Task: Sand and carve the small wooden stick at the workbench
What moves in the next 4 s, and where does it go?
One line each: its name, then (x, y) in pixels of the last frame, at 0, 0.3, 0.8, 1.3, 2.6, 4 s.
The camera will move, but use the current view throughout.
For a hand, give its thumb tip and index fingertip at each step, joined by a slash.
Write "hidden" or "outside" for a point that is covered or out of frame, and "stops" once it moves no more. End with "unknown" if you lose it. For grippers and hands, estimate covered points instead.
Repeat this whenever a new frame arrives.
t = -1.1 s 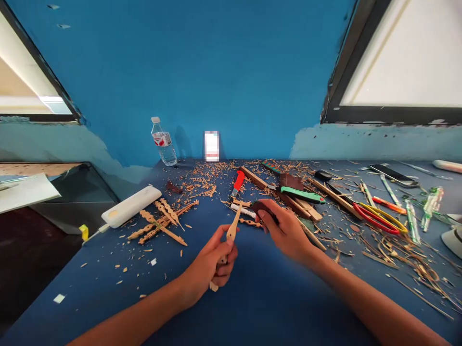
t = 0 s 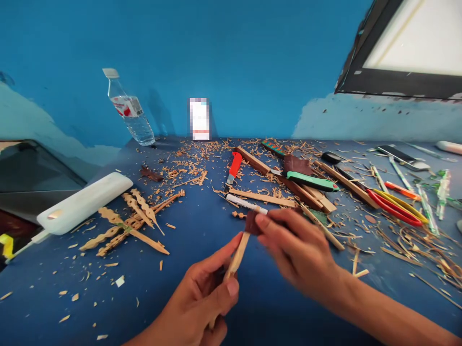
dark brown sandpaper piece: (253, 223) (246, 237) (240, 243) (241, 241) (244, 225) (248, 215)
left hand: (237, 272)/(241, 237) (239, 278)/(244, 235) (233, 282)/(245, 238) (239, 295)/(246, 235) unknown
right hand: (264, 234)/(255, 221) (260, 237)/(252, 226) (259, 242)/(249, 231) (259, 238)/(248, 229) (257, 235)/(248, 222) (251, 235)/(242, 227)

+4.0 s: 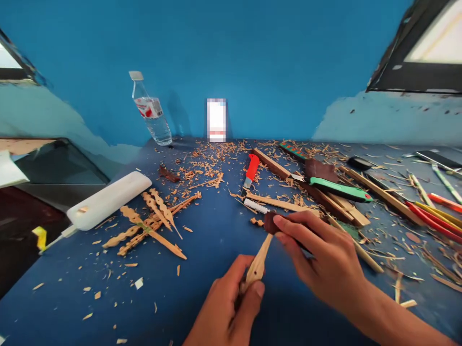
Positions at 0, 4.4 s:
dark brown sandpaper piece: (272, 223) (266, 233)

